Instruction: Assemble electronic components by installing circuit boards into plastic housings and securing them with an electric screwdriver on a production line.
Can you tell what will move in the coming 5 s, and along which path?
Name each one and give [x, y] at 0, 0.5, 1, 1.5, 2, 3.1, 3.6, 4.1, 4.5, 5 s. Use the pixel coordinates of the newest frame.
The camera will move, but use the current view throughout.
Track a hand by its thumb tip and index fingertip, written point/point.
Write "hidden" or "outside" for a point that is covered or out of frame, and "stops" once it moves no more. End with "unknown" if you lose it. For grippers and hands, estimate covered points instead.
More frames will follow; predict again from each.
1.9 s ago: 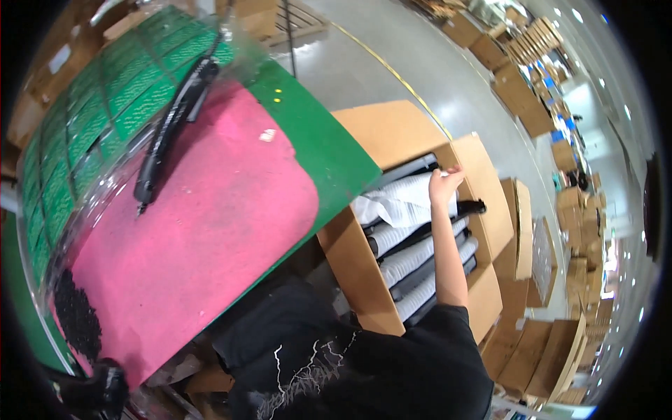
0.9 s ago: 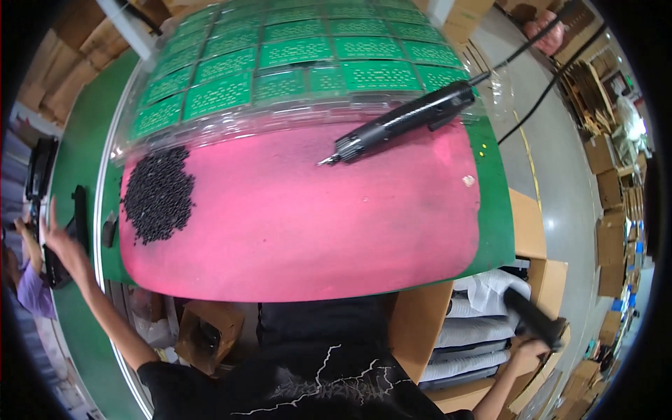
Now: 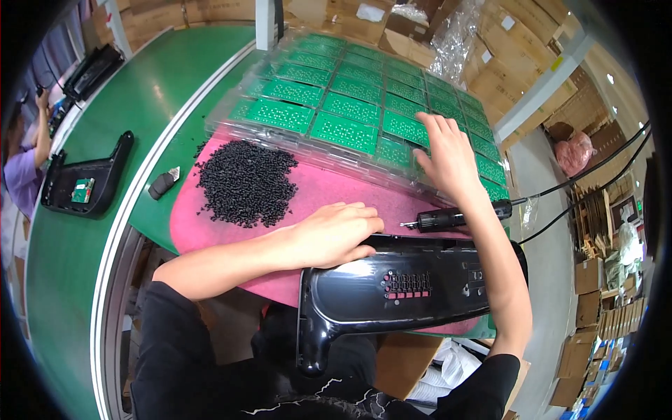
black plastic housing: [404, 286] [386, 271] stops
green circuit board: [407, 128] [425, 138] [417, 258] [403, 287] [398, 260] stops
black electric screwdriver: [460, 216] [460, 216] [460, 216] [460, 216] [460, 216] [460, 216] [460, 216] [474, 198] [474, 189] [516, 244]
left hand: [372, 250]/[375, 229] [376, 214]/[376, 148] [369, 266]/[407, 226] [355, 298]/[391, 262] [355, 279]/[379, 240] [355, 280]/[377, 241] [358, 282]/[377, 239] [392, 329]/[411, 311] [315, 378]/[346, 376] [409, 262]/[412, 251]
right hand: [421, 153]/[421, 121] [424, 151]/[458, 91] [439, 268]/[455, 248] [422, 327]/[438, 282] [421, 292]/[433, 257] [422, 292]/[431, 257] [466, 265]/[483, 228] [501, 197]/[527, 181] [483, 178]/[479, 162] [552, 238]/[544, 220]

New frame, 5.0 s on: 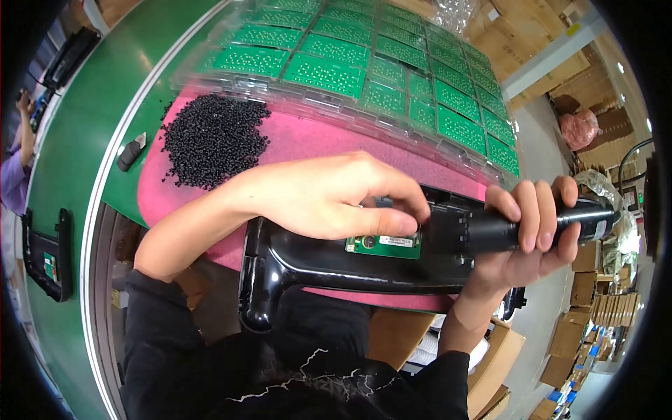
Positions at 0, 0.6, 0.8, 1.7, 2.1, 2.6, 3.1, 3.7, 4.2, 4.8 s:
black electric screwdriver: [536, 225] [491, 239] [493, 245] [499, 260] [510, 237] [508, 229] [505, 216] [488, 253] [477, 238] [467, 209]
left hand: [401, 236]/[406, 219] [367, 232]/[363, 221] [370, 198]/[366, 191] [364, 231]/[363, 217] [359, 249]/[362, 236] [350, 247]/[351, 235] [351, 242]/[355, 231] [370, 249]/[360, 233] [378, 196]/[361, 191] [360, 202]/[364, 187]
right hand: [581, 227]/[573, 201] [541, 252]/[538, 213] [547, 263]/[550, 231] [543, 296]/[558, 260] [524, 236]/[536, 200] [514, 221]/[521, 189] [494, 209]/[497, 180] [535, 273]/[544, 239] [491, 260]/[513, 211] [407, 210]/[433, 161]

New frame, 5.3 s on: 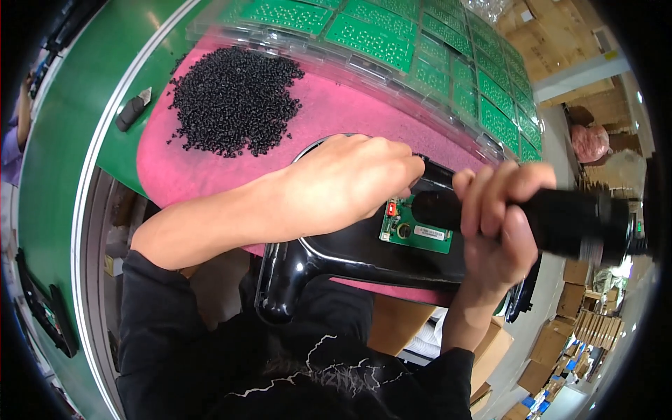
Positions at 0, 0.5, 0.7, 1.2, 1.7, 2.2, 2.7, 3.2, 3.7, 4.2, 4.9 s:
black plastic housing: [401, 231] [401, 231] [401, 231] [401, 231] [401, 231] [401, 231] [401, 231] [401, 231] [401, 231] [398, 238] [392, 195]
black electric screwdriver: [525, 218] [532, 264] [535, 272] [534, 265] [504, 277] [505, 278] [504, 281] [513, 283] [538, 283] [545, 264] hidden
left hand: [402, 198]/[402, 180] [416, 231]/[416, 207] [415, 235]/[414, 215] [420, 184]/[415, 172] [414, 190]/[409, 177] [411, 193]/[405, 182] [404, 198]/[399, 184] [395, 217]/[394, 200] [411, 238]/[424, 218] [419, 213]/[425, 192] [418, 159]/[417, 143]
right hand: [509, 223]/[523, 183] [581, 302]/[589, 271] [579, 314]/[589, 282] [537, 289]/[549, 243] [485, 312]/[526, 266] [494, 307]/[532, 260] [457, 309]/[506, 257] [513, 312]/[536, 260] [574, 324]/[588, 288] [546, 262]/[550, 244] [557, 251]/[549, 231]

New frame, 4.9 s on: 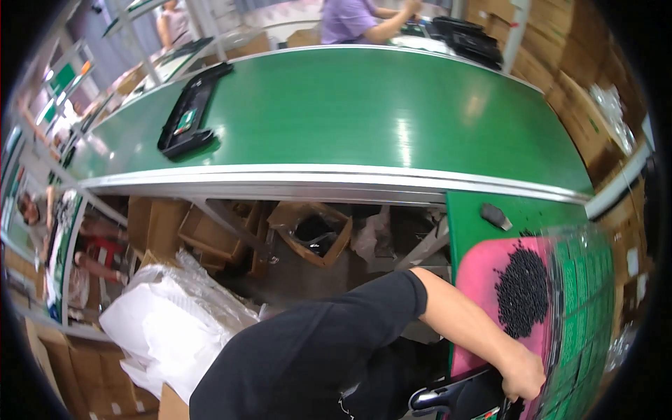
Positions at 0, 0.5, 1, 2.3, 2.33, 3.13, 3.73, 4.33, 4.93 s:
black plastic housing: [472, 399] [458, 379] [533, 242] hidden hidden hidden [416, 181] stops
green circuit board: [489, 415] [515, 355] [533, 235] hidden hidden hidden [414, 186] stops
green circuit board: hidden hidden hidden hidden hidden hidden outside [546, 418] outside
left hand: [509, 395]/[517, 389] [503, 402]/[516, 395] [473, 219]/[486, 198] [533, 214]/[548, 192] [540, 221]/[548, 201] outside [440, 408]/[439, 402] [508, 401]/[520, 395] outside

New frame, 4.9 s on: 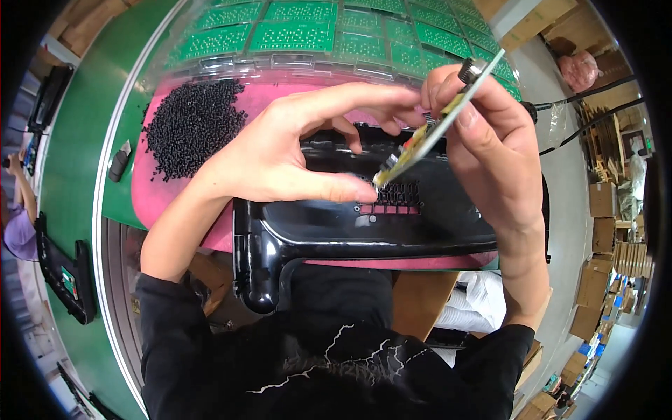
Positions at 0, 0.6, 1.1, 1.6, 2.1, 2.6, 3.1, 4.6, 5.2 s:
green circuit board: [439, 118] [409, 173] [389, 236] [381, 236] [376, 188] stops
black electric screwdriver: [525, 112] [525, 112] [525, 112] [525, 112] [525, 112] [525, 112] [525, 112] [460, 128] [477, 179]
left hand: [364, 204]/[403, 93] [337, 194]/[375, 123] [327, 240]/[367, 190] [311, 241]/[347, 191] [317, 208]/[339, 160] [316, 208]/[336, 159] [314, 206]/[332, 157] [336, 148]/[341, 133] [346, 169]/[350, 158]
right hand: [476, 114]/[441, 100] [506, 134]/[461, 117] [443, 221]/[441, 217] [434, 278]/[440, 217] [427, 220]/[433, 173] [422, 217]/[426, 174] [422, 216]/[425, 173] [564, 112]/[527, 83] [587, 237]/[575, 183]

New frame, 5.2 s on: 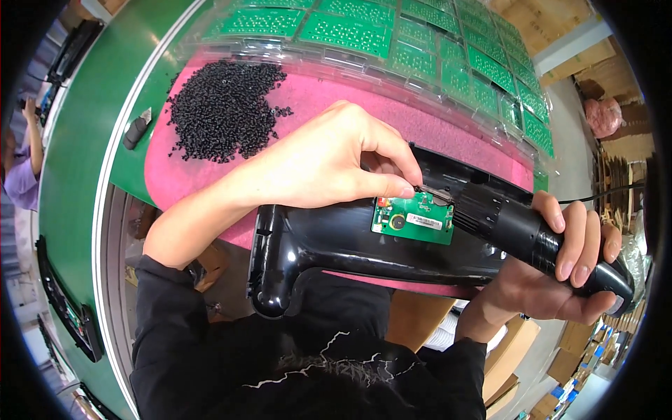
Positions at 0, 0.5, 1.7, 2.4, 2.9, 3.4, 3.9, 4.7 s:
black electric screwdriver: [538, 241] [533, 253] [544, 215] [539, 267] [527, 261] [522, 237] [528, 249] [516, 228]
left hand: [401, 194]/[406, 182] [401, 198]/[407, 186] [346, 195]/[389, 195] [395, 205]/[423, 187] [394, 201]/[427, 182] [385, 195]/[398, 178] [399, 201]/[404, 186] [386, 178]/[394, 169]
right hand: [606, 309]/[608, 259] [589, 341]/[603, 274] [588, 216]/[561, 174] unknown

